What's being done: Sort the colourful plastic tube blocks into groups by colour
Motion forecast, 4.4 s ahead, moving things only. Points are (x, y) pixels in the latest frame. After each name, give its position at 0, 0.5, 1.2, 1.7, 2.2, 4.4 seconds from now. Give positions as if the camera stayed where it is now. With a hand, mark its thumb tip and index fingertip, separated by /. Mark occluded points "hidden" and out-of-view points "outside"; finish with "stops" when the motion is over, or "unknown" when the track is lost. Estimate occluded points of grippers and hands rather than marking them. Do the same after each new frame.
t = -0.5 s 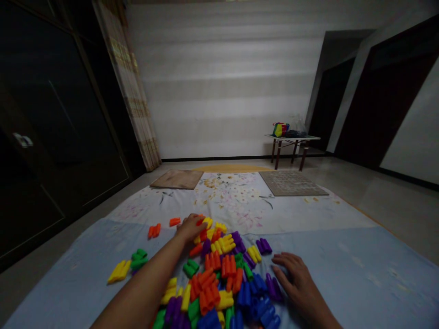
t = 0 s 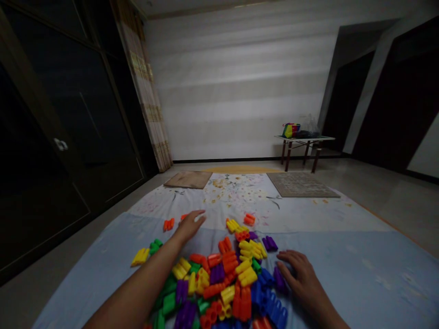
pile of colourful plastic tube blocks: (216, 281) (218, 283) (215, 297) (220, 291) (231, 294) (231, 302)
left hand: (206, 220)/(206, 216) (207, 235)/(209, 239) (167, 271)/(178, 261) (177, 244)/(178, 238) (203, 252)/(206, 244) (150, 295)/(157, 282)
right hand: (280, 266)/(277, 258) (280, 266)/(277, 259) (280, 266)/(277, 259) (280, 266)/(277, 259) (281, 266)/(277, 259) (256, 326)/(251, 309)

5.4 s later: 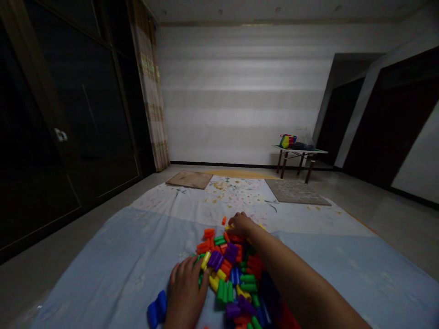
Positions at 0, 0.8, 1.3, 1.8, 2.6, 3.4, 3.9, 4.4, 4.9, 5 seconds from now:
pile of colourful plastic tube blocks: (230, 274) (227, 276) (235, 296) (245, 292) (234, 295) (241, 302) (236, 293) (237, 294) (241, 291) (242, 292)
left hand: (207, 273)/(204, 262) (203, 273)/(205, 261) (204, 272)/(206, 261) (206, 263)/(210, 249) (178, 308)/(179, 282) (198, 321)/(200, 292) outside/(219, 308) (186, 327)/(187, 305) (223, 267)/(217, 267) (223, 264)/(219, 261)
right hand: (227, 233)/(229, 227) (204, 229)/(214, 220) (221, 262)/(219, 247) (273, 242)/(273, 232) (293, 273)/(294, 260) (284, 315)/(275, 267) (241, 325)/(233, 268) outside/(242, 322) (264, 328)/(255, 288) (264, 327)/(254, 289)

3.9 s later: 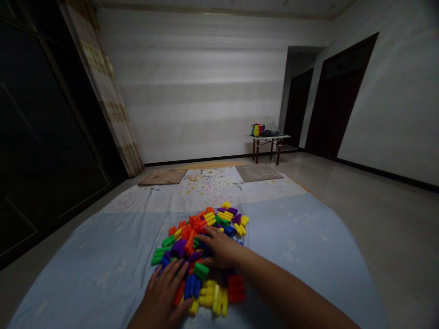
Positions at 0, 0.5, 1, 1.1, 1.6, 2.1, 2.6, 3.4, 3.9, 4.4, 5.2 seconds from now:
left hand: (183, 298)/(188, 267) (158, 282)/(160, 271) (189, 238)/(186, 240) (189, 236)/(187, 235) (175, 230)/(172, 224) (178, 306)/(180, 283) (182, 303)/(183, 285) (166, 255)/(167, 253) (167, 256)/(169, 252) (166, 258)/(170, 251) (157, 261)/(162, 254)
right hand: (202, 270)/(198, 237) (213, 307)/(201, 267) (221, 268)/(215, 246) (221, 268)/(215, 247) (222, 263)/(217, 244) (212, 309)/(201, 278) (238, 295)/(227, 258) (238, 248)/(235, 241) (227, 262)/(224, 255) (202, 280)/(198, 263) (203, 215)/(202, 215)

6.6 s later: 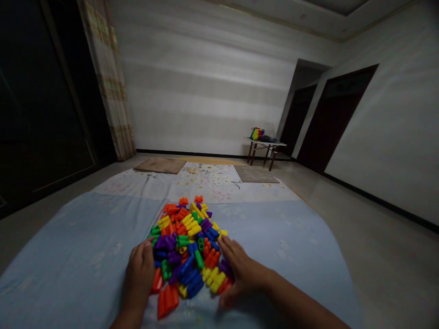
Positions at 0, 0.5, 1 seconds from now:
pile of colourful plastic tube blocks: (185, 250) (181, 246) (181, 242)
right hand: (227, 309)/(221, 241) (183, 287)/(201, 234) (191, 262)/(203, 237)

